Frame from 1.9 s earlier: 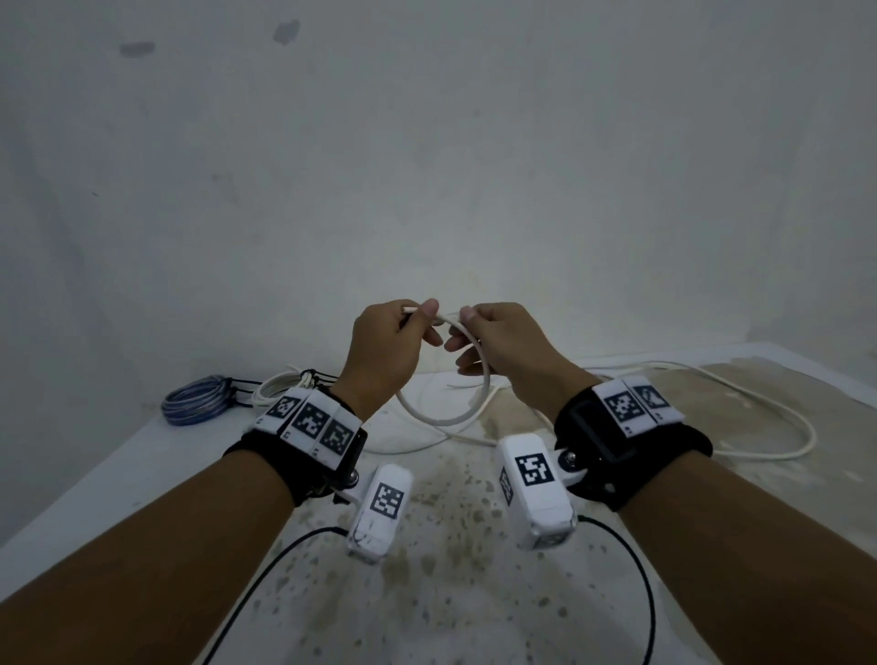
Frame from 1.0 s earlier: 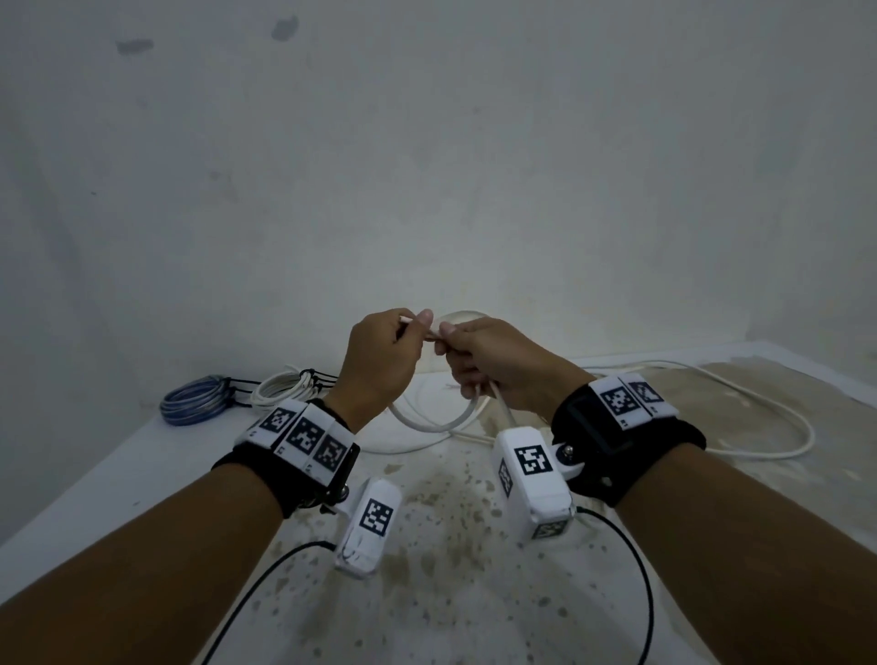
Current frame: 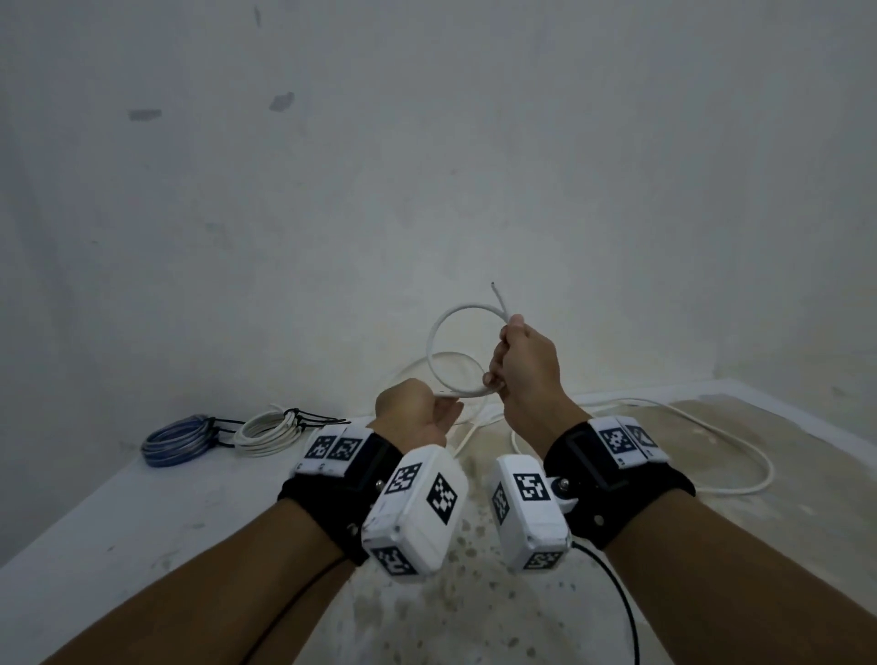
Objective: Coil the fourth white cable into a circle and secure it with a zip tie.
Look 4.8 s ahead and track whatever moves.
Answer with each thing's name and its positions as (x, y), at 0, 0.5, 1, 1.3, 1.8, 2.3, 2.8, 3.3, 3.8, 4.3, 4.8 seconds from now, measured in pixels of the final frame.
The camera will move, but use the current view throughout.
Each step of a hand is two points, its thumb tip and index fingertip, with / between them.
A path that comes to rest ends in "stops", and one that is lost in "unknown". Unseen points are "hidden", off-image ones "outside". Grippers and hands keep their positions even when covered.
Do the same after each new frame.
white cable: (462, 392) (485, 386) (521, 383) (509, 404) (518, 382) (468, 415) (483, 446) (480, 401) (429, 422) (435, 399) (420, 401)
right hand: (514, 319)/(498, 340) (541, 310)/(520, 334) (574, 296)/(550, 324) (551, 313)/(536, 344) (558, 300)/(544, 326) (499, 363)/(492, 379) (508, 376)/(511, 392) (531, 326)/(506, 348) (481, 354)/(461, 373) (475, 347)/(467, 347) (459, 344)/(452, 357)

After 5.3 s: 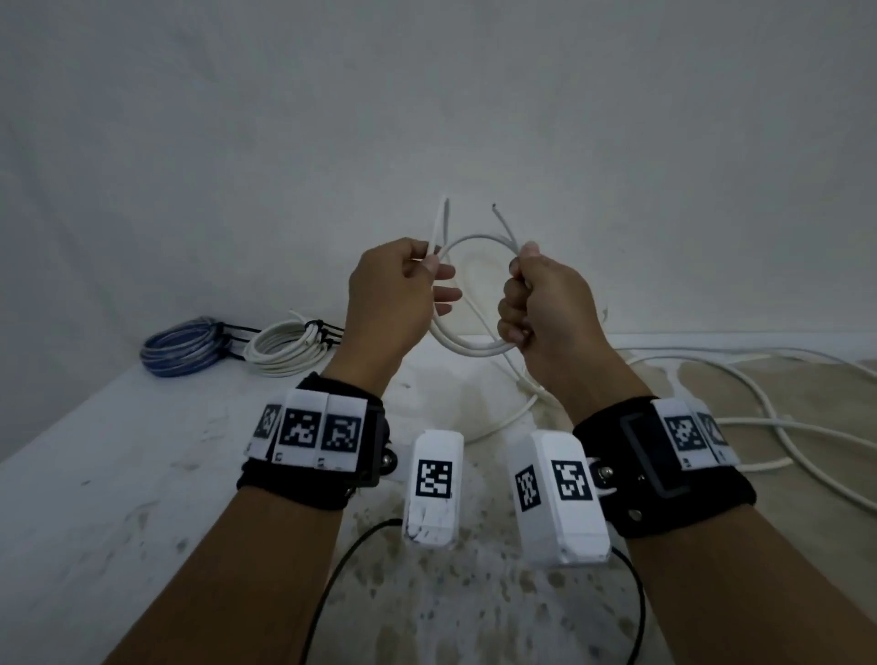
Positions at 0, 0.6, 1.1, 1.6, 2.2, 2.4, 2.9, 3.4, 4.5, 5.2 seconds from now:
white cable: (473, 348) (478, 356) (479, 363) (469, 372) (488, 332) (487, 332) (481, 344) (469, 360) (462, 336) (423, 193)
left hand: (428, 257)/(442, 254) (435, 258)/(461, 263) (448, 256)/(476, 240) (449, 256)/(473, 257) (450, 282)/(464, 287) (444, 264)/(457, 246) (438, 241)/(459, 226) (438, 242)/(467, 230) (451, 184)/(452, 229) outside/(300, 26)
right hand: (523, 255)/(520, 276) (515, 250)/(523, 277) (512, 250)/(519, 280) (498, 255)/(502, 285) (548, 234)/(541, 264) (541, 234)/(536, 261) (523, 240)/(519, 272) (501, 252)/(508, 285) (482, 191)/(476, 206) (491, 75)/(477, 177)

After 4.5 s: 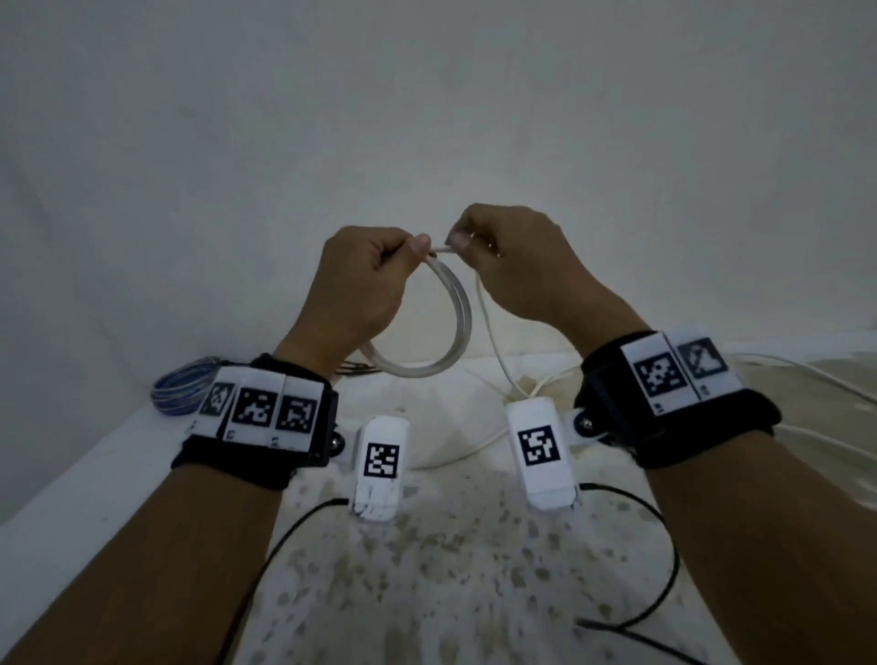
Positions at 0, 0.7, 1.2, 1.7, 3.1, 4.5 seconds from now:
white cable: (445, 359) (402, 248) (437, 286) (442, 334) (560, 262) (529, 367)
left hand: (427, 232)/(431, 269) (291, 32)/(300, 132) (363, 62)/(389, 111) (396, 127)/(424, 165) (461, 210)/(493, 231) (498, 194)/(533, 213)
right hand: (454, 235)/(451, 247) (448, 159)/(445, 230) (441, 149)/(395, 181) (447, 175)/(416, 226) (690, 117)/(679, 156) (612, 200)/(615, 258)

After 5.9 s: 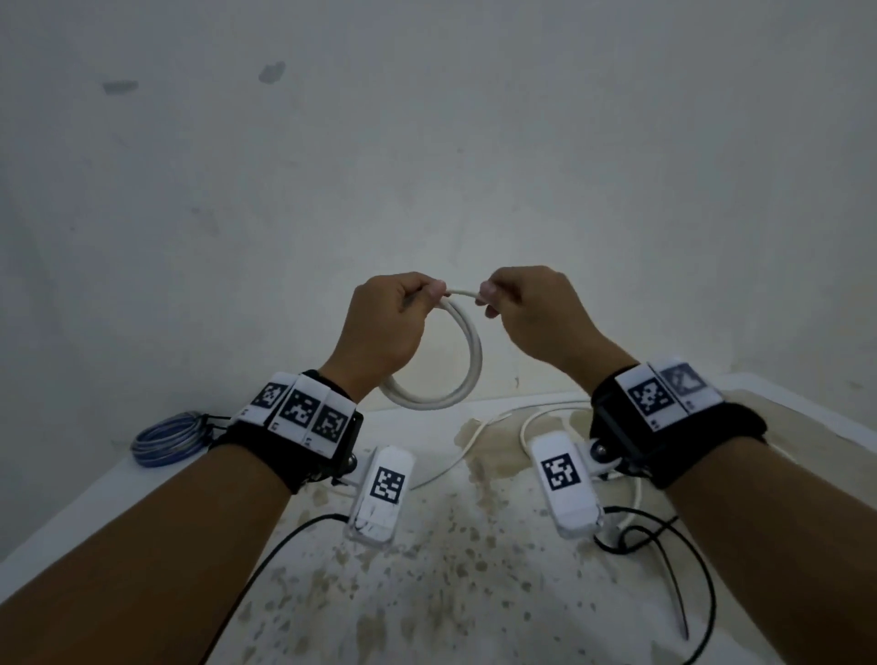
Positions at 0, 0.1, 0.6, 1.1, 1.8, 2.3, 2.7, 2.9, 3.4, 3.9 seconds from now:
white cable: (463, 387) (460, 375) (485, 371) (527, 370) (536, 374) (535, 370) (493, 371) (481, 359) (462, 334) (436, 368)
left hand: (440, 280)/(449, 296) (434, 270)/(443, 286) (448, 248)/(460, 261) (499, 277)/(484, 273) (550, 400)/(565, 423) (512, 376)/(518, 374) (425, 362)/(438, 349) (423, 362)/(438, 356) (403, 306)/(425, 306) (413, 306)/(433, 314)
right hand: (488, 283)/(482, 306) (487, 278)/(485, 300) (503, 283)/(468, 307) (548, 251)/(542, 292) (546, 250)/(542, 291) (534, 259)/(536, 288) (531, 260)/(512, 297) (544, 260)/(523, 289) (518, 290)/(502, 319) (483, 316)/(472, 348)

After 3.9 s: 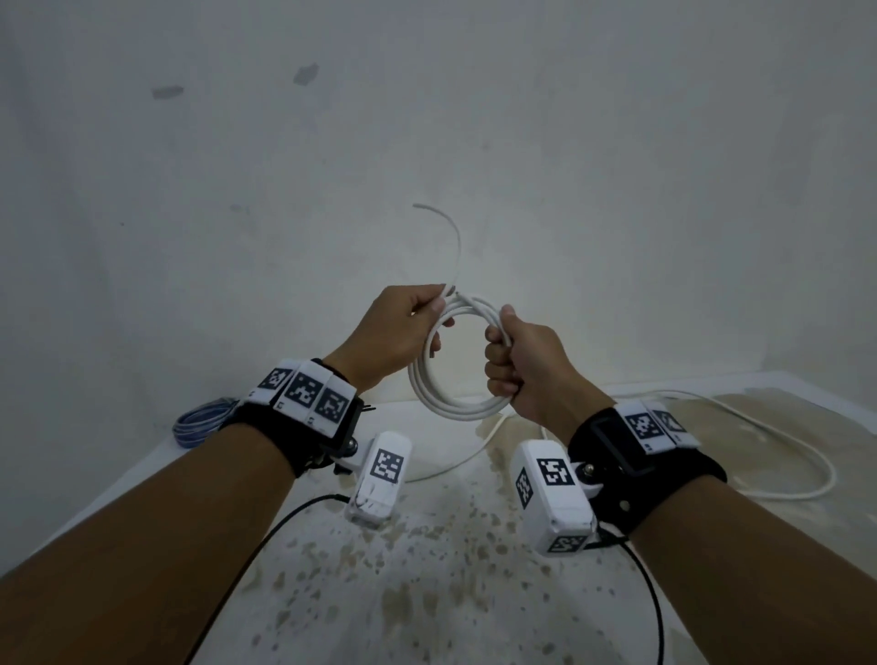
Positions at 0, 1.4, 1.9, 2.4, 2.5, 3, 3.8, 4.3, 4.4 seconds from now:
white cable: (460, 357) (434, 358) (438, 353) (434, 375) (438, 377) (461, 409) (503, 442) (501, 480) (500, 485)
left hand: (439, 296)/(458, 305) (444, 291)/(457, 296) (400, 285)/(422, 291) (386, 307)/(413, 312) (381, 312)/(408, 315) (456, 339)/(454, 365) (491, 365)/(492, 395) (516, 399)/(504, 428) (520, 403)/(507, 431)
right hand: (507, 307)/(496, 337) (483, 282)/(488, 322) (462, 297)/(494, 341) (445, 337)/(442, 361) (459, 314)/(441, 357) (467, 329)/(469, 374) (520, 356)/(507, 401) (578, 393)/(579, 421) (593, 421)/(602, 440)

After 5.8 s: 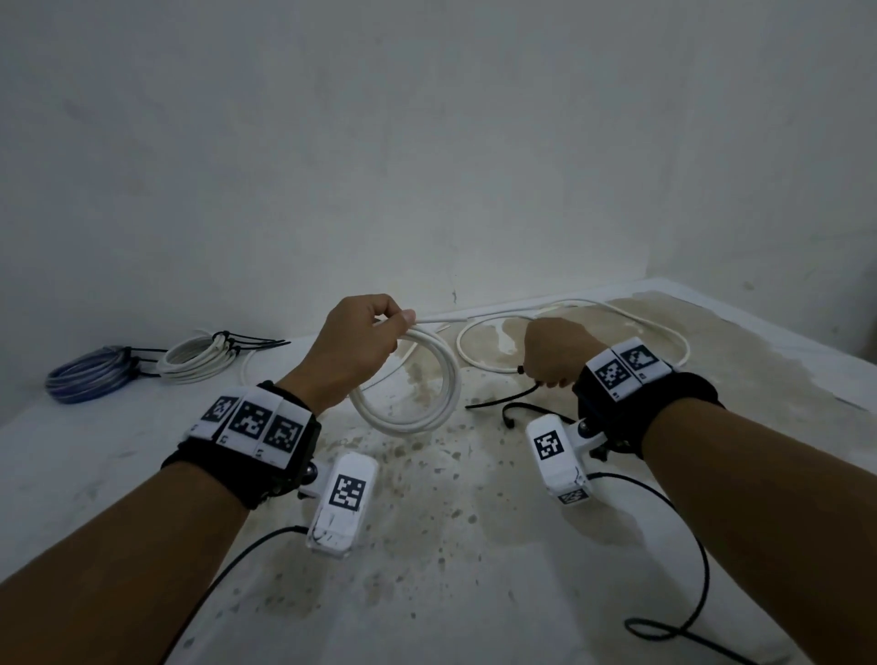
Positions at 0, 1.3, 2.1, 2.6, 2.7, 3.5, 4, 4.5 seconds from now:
white cable: (407, 380) (359, 307) (359, 324) (359, 331) (357, 330) (360, 339) (360, 336) (354, 335)
black zip tie: (515, 395) (363, 310) (384, 312) (403, 297) (415, 288) (368, 287) (367, 290) (362, 285)
left hand: (411, 309)/(405, 335) (319, 256)/(330, 277) (343, 274)/(348, 290) (351, 282)/(357, 294) (348, 280)/(356, 292) (358, 288)/(360, 303) (358, 286)/(359, 302) (349, 282)/(349, 297)
right hand: (535, 356)/(543, 368) (384, 261)/(371, 271) (379, 266)/(371, 276) (399, 260)/(393, 259) (407, 259)/(402, 253) (376, 282)/(367, 281) (368, 286)/(362, 290) (364, 280)/(359, 294)

